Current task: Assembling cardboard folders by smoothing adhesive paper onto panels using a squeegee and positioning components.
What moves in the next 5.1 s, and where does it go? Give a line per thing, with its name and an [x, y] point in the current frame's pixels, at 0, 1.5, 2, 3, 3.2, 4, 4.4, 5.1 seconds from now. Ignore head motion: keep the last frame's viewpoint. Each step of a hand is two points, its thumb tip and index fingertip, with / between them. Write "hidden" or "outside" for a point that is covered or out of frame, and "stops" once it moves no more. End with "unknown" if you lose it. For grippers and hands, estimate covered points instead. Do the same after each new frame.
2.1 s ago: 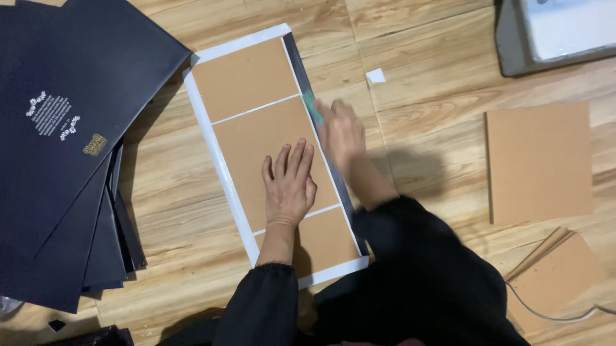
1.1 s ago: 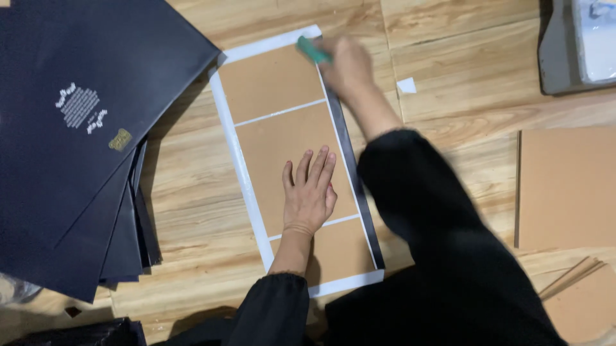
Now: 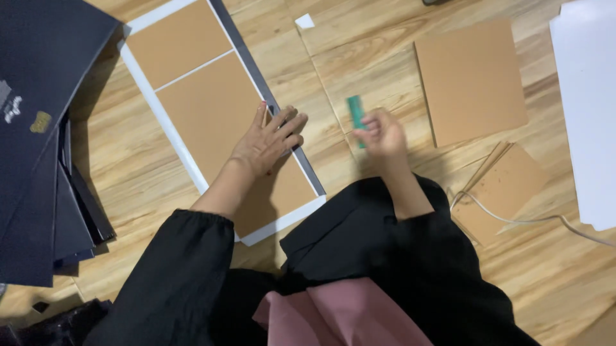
three-panel cardboard folder with navy paper edging: [221, 117] [223, 112] [219, 110] [222, 111] [226, 119] [153, 74] [244, 107] [243, 99]
small green squeegee: [357, 121] [321, 127] [259, 56] [380, 120] [374, 112] [387, 124] stops
left hand: [268, 173]/[298, 139] [302, 187]/[306, 169] [299, 185]/[300, 174] [280, 192]/[309, 149] [281, 184]/[313, 152] outside [202, 107]/[161, 85] [209, 84]/[181, 52]
right hand: [352, 135]/[362, 126] [314, 134]/[317, 117] [258, 68]/[259, 54] [371, 101]/[385, 92] [373, 87]/[382, 84] [314, 160]/[296, 135] [306, 157]/[322, 128] [301, 154]/[302, 110]

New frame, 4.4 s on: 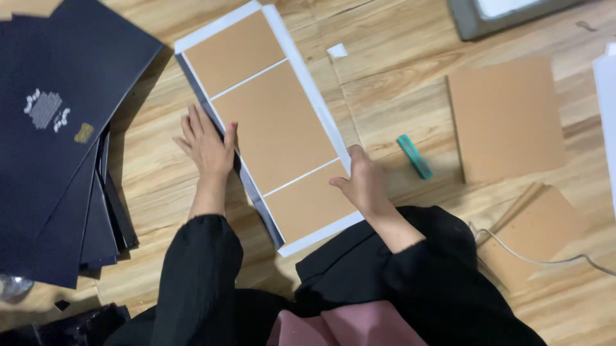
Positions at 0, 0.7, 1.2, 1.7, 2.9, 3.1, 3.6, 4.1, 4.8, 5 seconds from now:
three-panel cardboard folder with navy paper edging: [273, 130] [274, 123] [274, 125] [271, 130] [265, 128] stops
small green squeegee: [415, 157] [415, 157] [415, 157] [415, 157] [338, 126] [311, 114] [299, 102] [288, 93] [269, 48] [273, 21]
left hand: [233, 127]/[197, 105] [242, 107]/[220, 76] [284, 104]/[305, 89] [316, 149]/[332, 119] [310, 170]/[322, 149] [309, 171]/[320, 150] [309, 169]/[319, 152] [308, 167]/[318, 147] [308, 170]/[315, 151] [309, 173]/[316, 151]
right hand: [331, 183]/[349, 155] [327, 180]/[331, 136] [332, 183]/[328, 138] [342, 207]/[337, 176] [332, 146]/[338, 132] [313, 128]/[313, 111] [306, 117]/[302, 105] [294, 94]/[295, 81] [280, 59]/[278, 48] [277, 35]/[279, 26]

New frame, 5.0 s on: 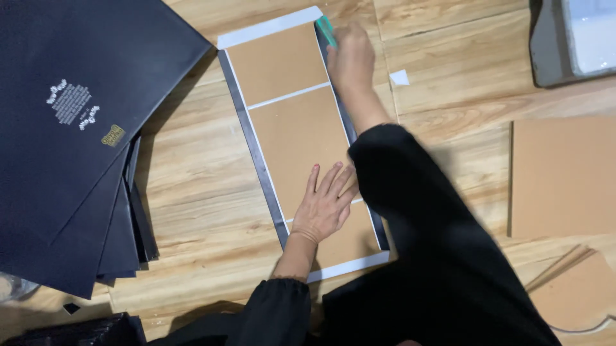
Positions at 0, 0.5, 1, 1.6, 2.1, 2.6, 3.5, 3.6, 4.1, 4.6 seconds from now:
three-panel cardboard folder with navy paper edging: [303, 149] [306, 154] [304, 152] [304, 152] [301, 156] [307, 155] [304, 156] [309, 159] [329, 174] [314, 245]
small green squeegee: [329, 34] [331, 21] [324, 99] [338, 122] [356, 180] [386, 210] [444, 234] stops
left hand: [346, 205]/[358, 185] [346, 204]/[362, 181] [349, 201]/[362, 183] [349, 201]/[360, 183] [324, 188]/[327, 166] [290, 223]/[268, 202] [295, 231]/[269, 219] [291, 221]/[272, 214] [284, 232]/[264, 209] [212, 250]/[228, 203]
right hand: [331, 50]/[335, 40] [331, 42]/[336, 37] [332, 108]/[331, 95] [343, 131]/[344, 119] [361, 193]/[364, 181] [389, 230]/[394, 216] [409, 230]/[413, 216] [387, 232]/[394, 219] [403, 212]/[396, 205] [451, 225]/[468, 209]

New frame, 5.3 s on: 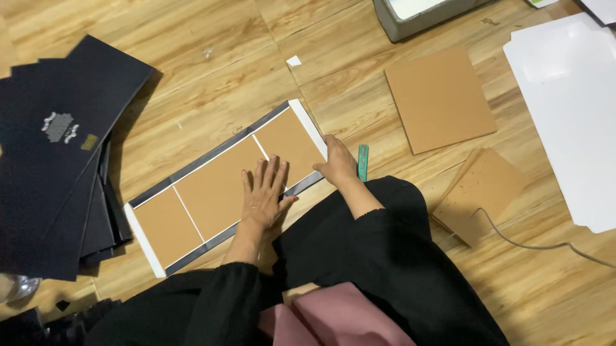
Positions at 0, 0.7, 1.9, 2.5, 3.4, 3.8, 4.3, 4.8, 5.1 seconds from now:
three-panel cardboard folder with navy paper edging: [226, 185] [224, 178] [232, 182] [235, 164] [230, 176] [228, 185] [226, 192] [224, 180] [223, 185]
small green squeegee: [363, 162] [363, 162] [363, 162] [363, 162] [363, 162] [363, 162] [356, 159] [294, 112] [317, 158]
left hand: [296, 197]/[286, 163] [295, 190]/[304, 122] [305, 177]/[282, 111] [306, 133]/[275, 106] [296, 135]/[301, 116] [311, 159]/[304, 131] [308, 160]/[300, 135] [306, 154]/[292, 128] [294, 150]/[291, 124]
right hand: [315, 169]/[324, 141] [315, 164]/[318, 133] [310, 166]/[323, 138] [310, 159]/[323, 133] [309, 161]/[308, 132] [325, 177]/[317, 159] [353, 166]/[362, 155] [301, 120]/[298, 111] [322, 163]/[322, 155]

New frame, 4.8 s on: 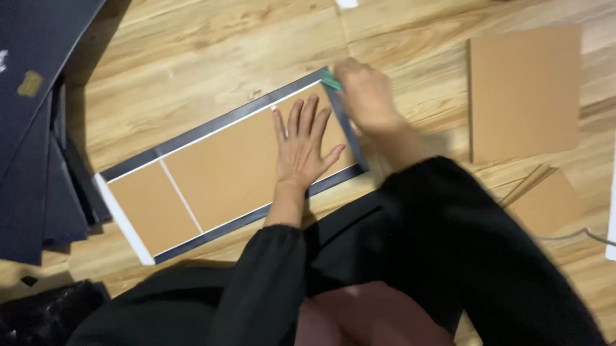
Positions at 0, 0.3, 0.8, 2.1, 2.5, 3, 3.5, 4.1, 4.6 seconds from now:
three-panel cardboard folder with navy paper edging: [234, 168] [233, 175] [235, 175] [236, 180] [239, 180] [237, 187] [238, 180] [239, 175] [246, 170]
small green squeegee: [333, 83] [355, 152] [370, 173] [342, 113] [336, 108] [344, 176] [325, 176] [347, 173] [399, 143]
left hand: [343, 147]/[331, 109] [327, 139]/[331, 106] [328, 138]/[334, 106] [310, 188]/[308, 159] [307, 185]/[308, 157] [271, 228]/[227, 187] [264, 223]/[224, 188] [243, 195]/[181, 136] [236, 177]/[201, 128]
right hand: [339, 94]/[338, 82] [358, 158]/[362, 150] [374, 181]/[375, 166] [346, 127]/[346, 113] [343, 116]/[342, 104] [346, 202]/[346, 187] [330, 206]/[322, 187] [347, 190]/[358, 173] [394, 126]/[416, 120]

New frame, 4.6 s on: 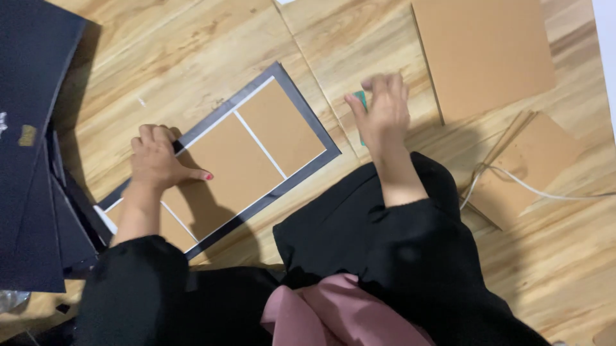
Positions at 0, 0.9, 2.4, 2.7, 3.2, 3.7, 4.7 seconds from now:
three-panel cardboard folder with navy paper edging: [221, 171] [224, 132] [204, 172] [208, 168] [209, 175] [205, 175] [201, 177]
small green squeegee: [362, 115] [366, 120] [366, 120] [366, 120] [361, 113] [296, 94] [289, 120]
left hand: [212, 179]/[172, 140] [321, 172]/[307, 111] [285, 142]/[250, 79] [286, 140]/[268, 73] [284, 139]/[280, 91] [284, 138]/[272, 92] [283, 140]/[232, 70]
right hand: [348, 99]/[367, 89] [226, 240]/[256, 241] [305, 138]/[302, 98] [307, 137]/[292, 104] [348, 124]/[363, 105] [304, 106]/[302, 92] [298, 128]/[298, 120]

